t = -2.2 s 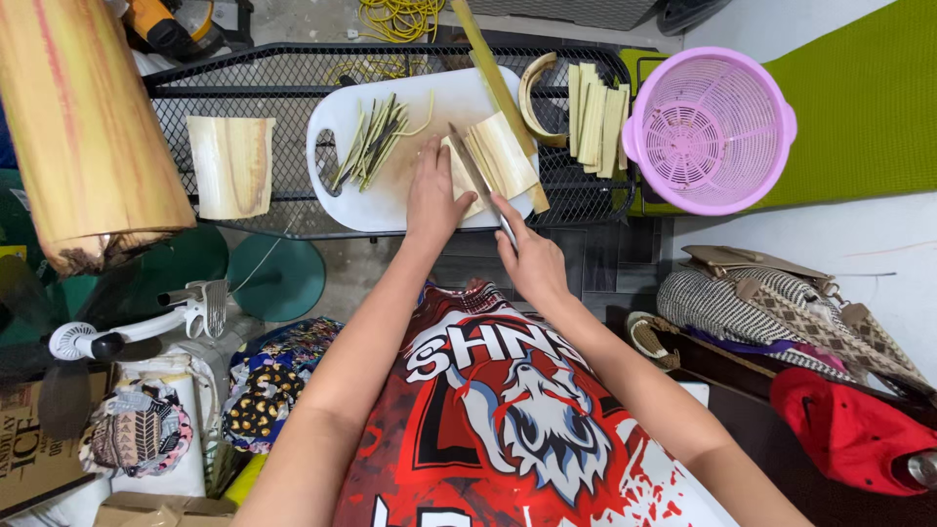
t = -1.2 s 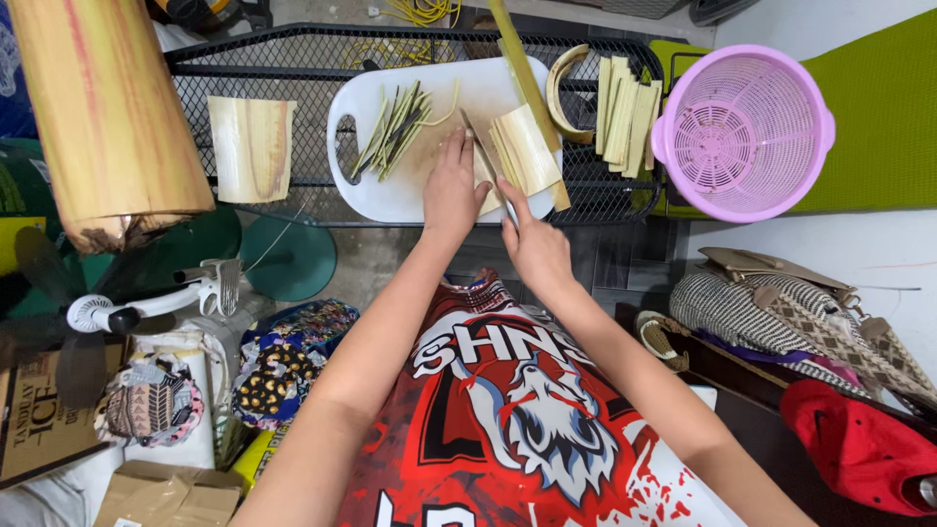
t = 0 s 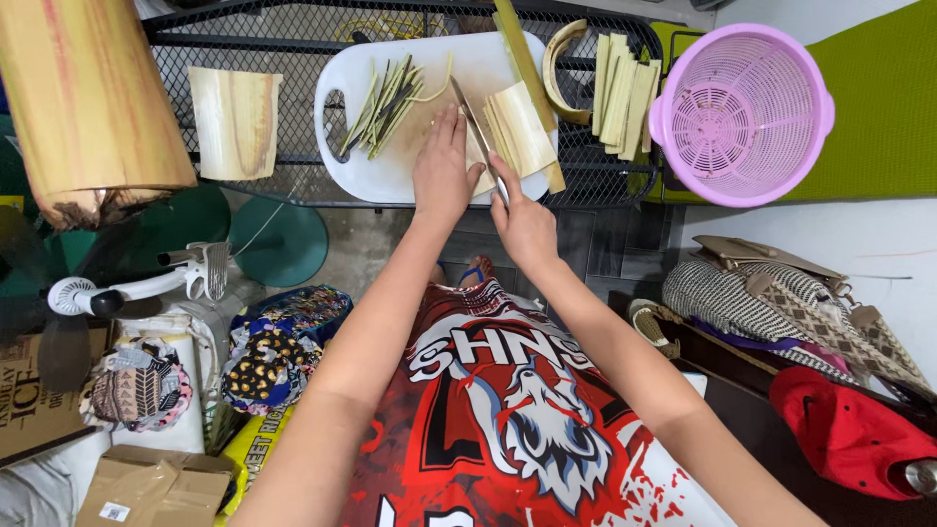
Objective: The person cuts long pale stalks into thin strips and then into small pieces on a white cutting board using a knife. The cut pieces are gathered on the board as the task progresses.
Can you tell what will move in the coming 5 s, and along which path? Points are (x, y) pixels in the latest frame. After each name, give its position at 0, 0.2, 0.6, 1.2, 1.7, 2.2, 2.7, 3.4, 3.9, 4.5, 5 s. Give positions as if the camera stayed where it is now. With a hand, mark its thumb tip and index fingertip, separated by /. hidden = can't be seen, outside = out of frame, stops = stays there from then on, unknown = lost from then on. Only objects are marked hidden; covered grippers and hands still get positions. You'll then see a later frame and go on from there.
kitchen knife: (480, 141) (483, 148) (502, 161) (488, 158) (497, 167) (501, 145) (506, 172) (515, 171) (501, 167) (504, 169) (497, 152)
right hand: (493, 196)/(497, 153) (498, 207)/(500, 164) (515, 218)/(520, 174) (502, 211)/(505, 166) (511, 226)/(516, 182) (515, 198)/(521, 153) (522, 237)/(525, 194) (529, 229)/(534, 187) (514, 220)/(521, 174) (517, 224)/(522, 181) (507, 208)/(512, 167)

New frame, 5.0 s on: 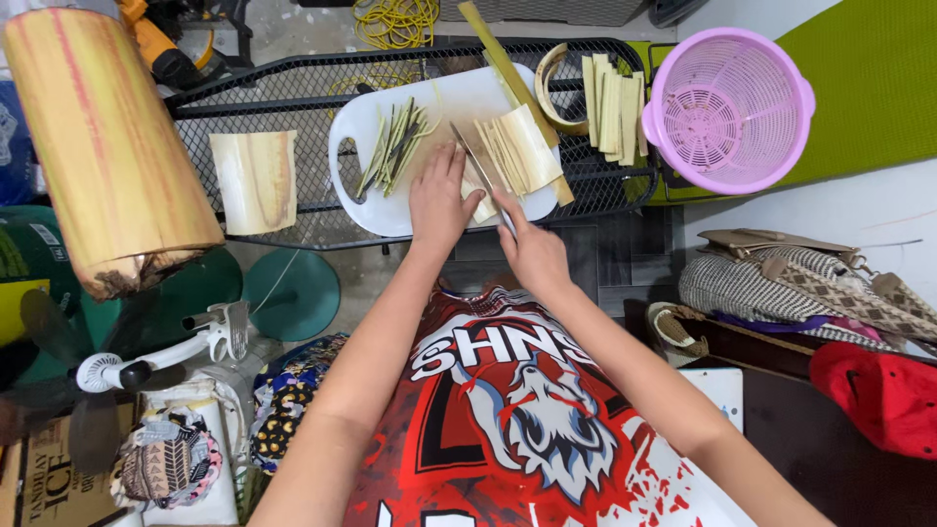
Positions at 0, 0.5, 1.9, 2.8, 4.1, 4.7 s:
kitchen knife: (483, 179) (502, 191) (477, 169) (498, 187) (480, 181) (497, 198)
right hand: (500, 229)/(499, 190) (521, 243)/(521, 202) (493, 219)/(495, 179) (520, 241)/(520, 198) (498, 230)/(498, 190) (519, 253)/(519, 211)

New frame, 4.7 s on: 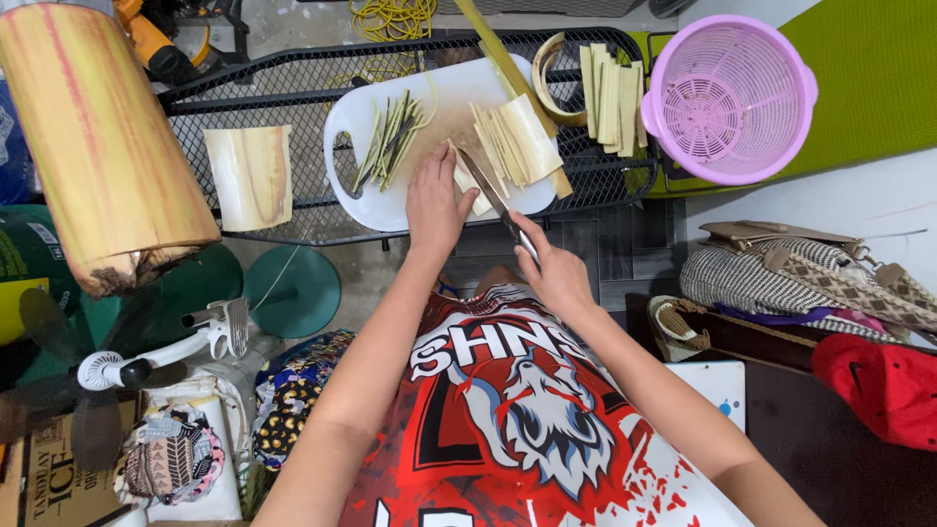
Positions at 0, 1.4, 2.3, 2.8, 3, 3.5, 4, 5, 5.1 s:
kitchen knife: (495, 198) (483, 192) (512, 190) (484, 191) (465, 163) (495, 203) (494, 194) (491, 192) (486, 186)
right hand: (519, 253)/(518, 210) (504, 246)/(503, 203) (522, 236)/(522, 193) (504, 240)/(502, 196) (486, 215)/(486, 172) (516, 253)/(517, 212) (512, 244)/(510, 200) (512, 242)/(509, 198) (507, 233)/(503, 190)

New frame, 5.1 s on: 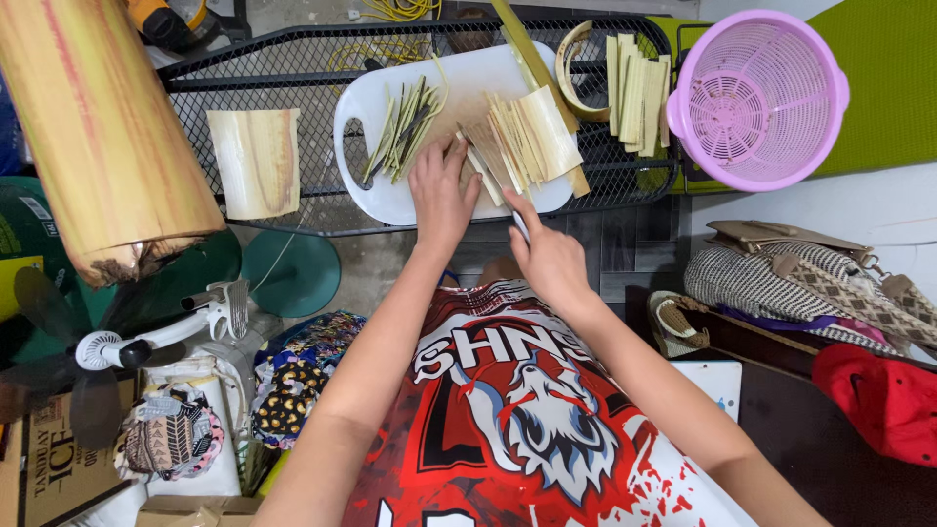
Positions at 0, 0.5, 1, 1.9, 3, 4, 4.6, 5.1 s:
kitchen knife: (495, 183) (499, 194) (522, 205) (476, 157) (547, 172) (526, 152) (533, 161) (524, 186)
bunch of thin pale stalk strips: (514, 142) (514, 142) (514, 142) (514, 142) (497, 156) (469, 151) (466, 154) (440, 157)
left hand: (476, 180)/(461, 141) (478, 182)/(463, 143) (475, 181)/(458, 144) (475, 184)/(464, 149) (479, 151)/(461, 117) (486, 174)/(441, 139) (453, 176)/(454, 141) (424, 185)/(429, 146)
right hand: (514, 232)/(513, 189) (515, 247)/(516, 205) (535, 260)/(540, 216) (495, 210)/(497, 166) (546, 228)/(574, 190) (554, 195)/(559, 167) (562, 205)/(565, 175) (545, 230)/(551, 208)

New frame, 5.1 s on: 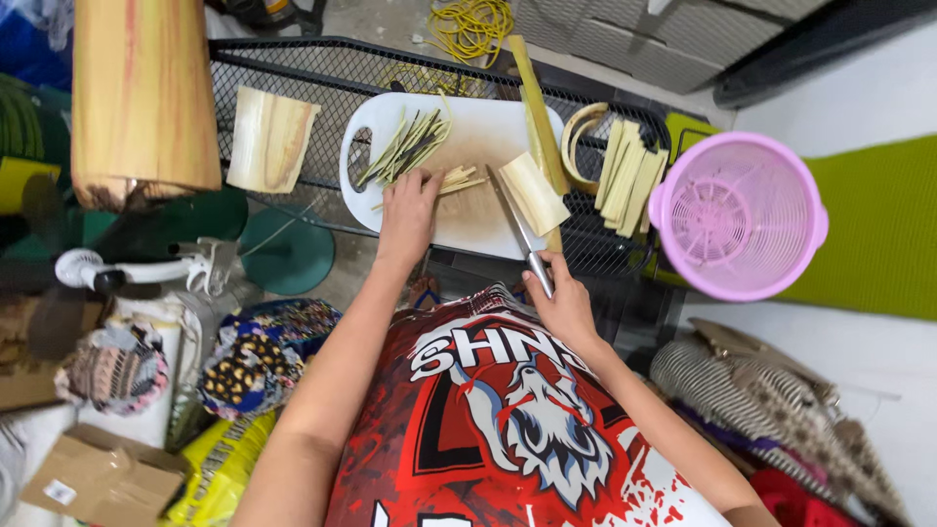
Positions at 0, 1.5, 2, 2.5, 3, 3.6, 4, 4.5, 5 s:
kitchen knife: (518, 230) (503, 216) (492, 213) (487, 217) (508, 224) (510, 232) (510, 229) (498, 238) (483, 232)
bunch of thin pale stalk strips: (448, 183) (432, 199) (434, 196) (434, 202) (454, 213) (460, 208) (460, 208) (463, 201) (436, 203)
pile of dark green stalk strips: (406, 145) (406, 145) (406, 145) (406, 145) (406, 145) (417, 164) (423, 154) (407, 150) (407, 150)
left hand: (426, 204)/(441, 171) (420, 228)/(393, 190) (411, 222)/(397, 187) (405, 225)/(404, 200) (429, 238)/(425, 207) (438, 194)/(442, 187) (426, 174)/(432, 165) (468, 215)/(471, 189) (464, 206)/(465, 195)
right hand: (527, 275)/(538, 257) (506, 258)/(515, 237) (496, 256)/(507, 233) (496, 258)/(506, 237) (512, 269)/(522, 249) (510, 276)/(522, 255) (510, 274)/(522, 253) (500, 280)/(511, 259) (489, 280)/(493, 244)

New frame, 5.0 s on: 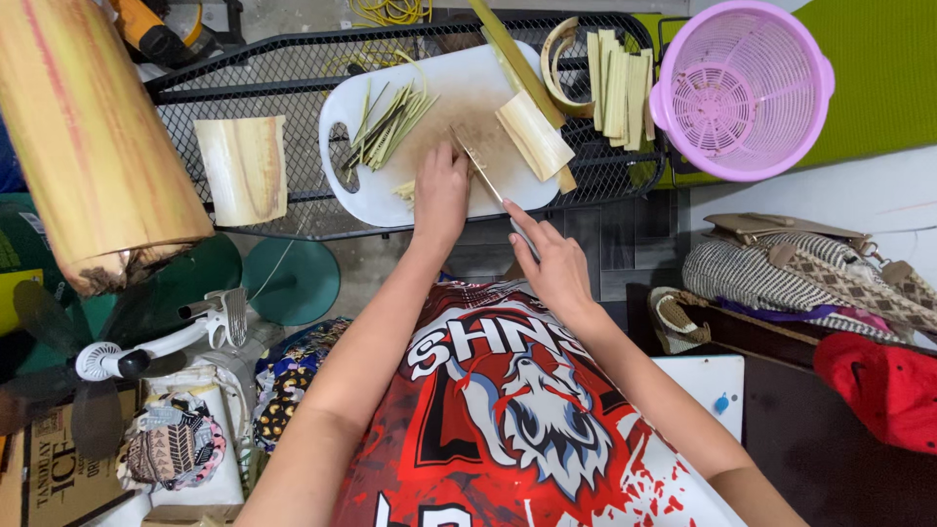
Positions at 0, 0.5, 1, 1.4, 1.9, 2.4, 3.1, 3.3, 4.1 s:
kitchen knife: (493, 192) (467, 156) (484, 190) (480, 156) (489, 190) (488, 183) (490, 180) (491, 198) (487, 188)
right hand: (513, 239)/(507, 201) (490, 210)/(484, 172) (504, 240)/(498, 200) (498, 205)/(496, 165) (509, 241)/(503, 201) (509, 234)/(503, 193) (510, 230)/(505, 190) (513, 250)/(508, 209) (505, 237)/(500, 196)

